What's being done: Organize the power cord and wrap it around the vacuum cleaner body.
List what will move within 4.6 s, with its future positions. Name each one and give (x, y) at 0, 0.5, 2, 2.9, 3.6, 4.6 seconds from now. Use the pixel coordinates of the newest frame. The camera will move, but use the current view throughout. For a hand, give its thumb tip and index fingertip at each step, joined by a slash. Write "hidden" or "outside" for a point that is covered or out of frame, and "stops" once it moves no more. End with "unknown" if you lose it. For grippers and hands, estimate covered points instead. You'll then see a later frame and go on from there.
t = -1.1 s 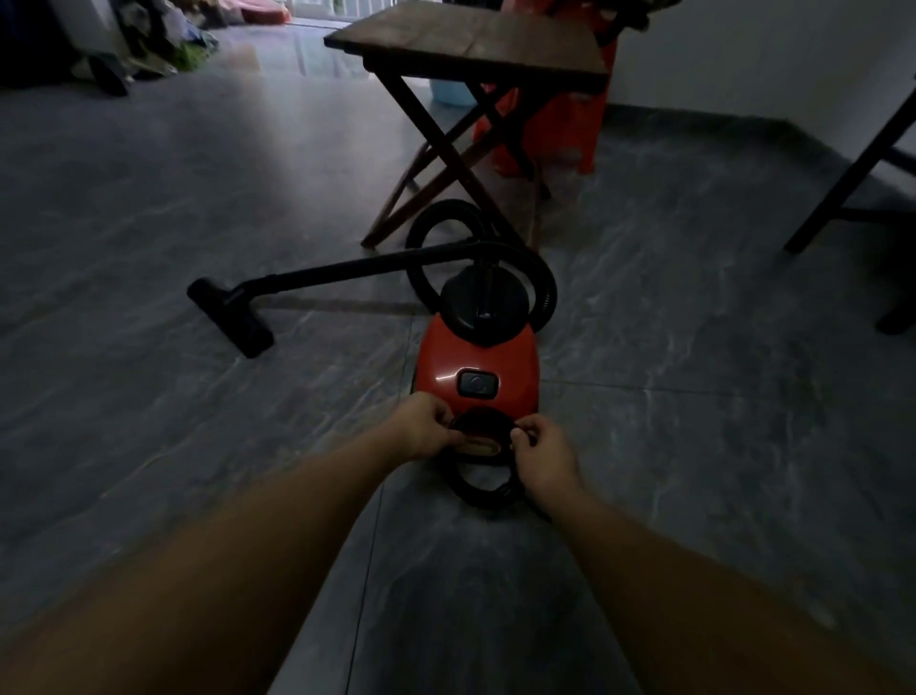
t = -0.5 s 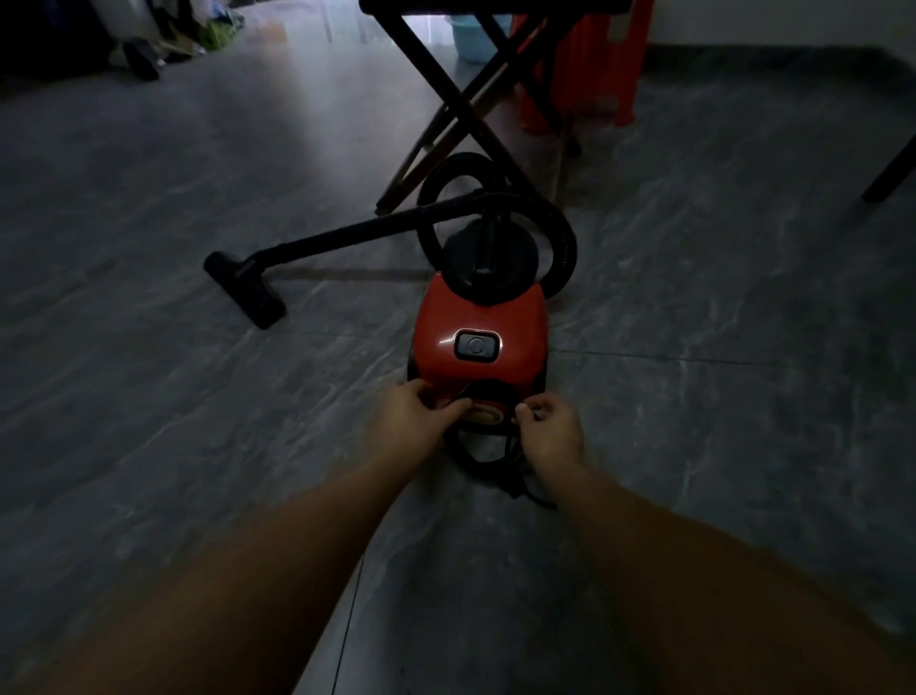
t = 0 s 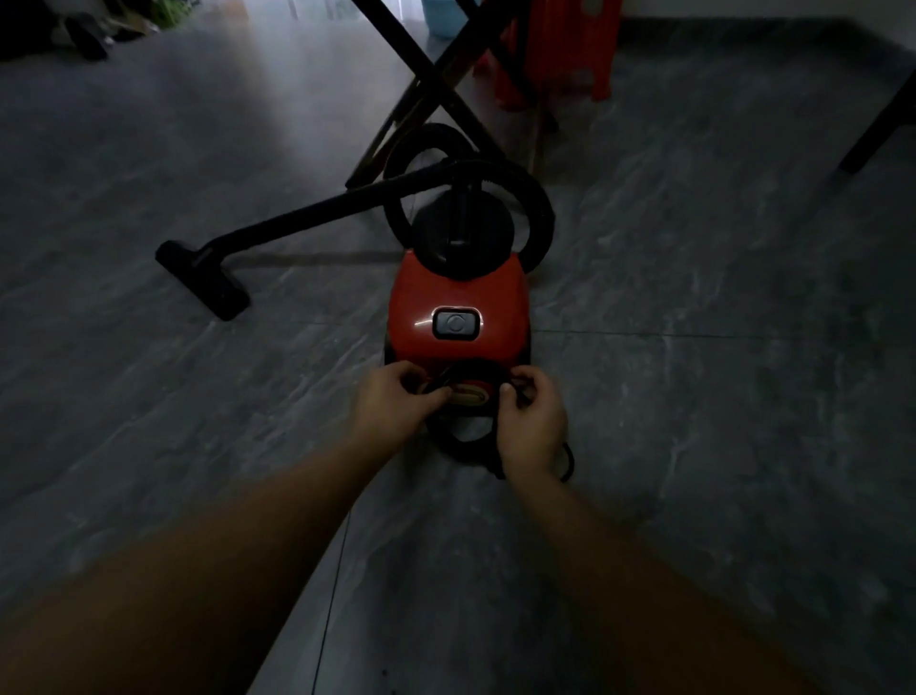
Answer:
left hand: (447, 392)/(433, 380) (444, 383)/(430, 381) (452, 377)/(432, 381) (448, 369)/(431, 381) (451, 383)/(439, 372) (445, 395)/(447, 363)
right hand: (509, 385)/(509, 372) (485, 395)/(497, 375) (487, 389)/(495, 380) (477, 387)/(484, 378) (479, 389)/(487, 376) (495, 385)/(498, 378)

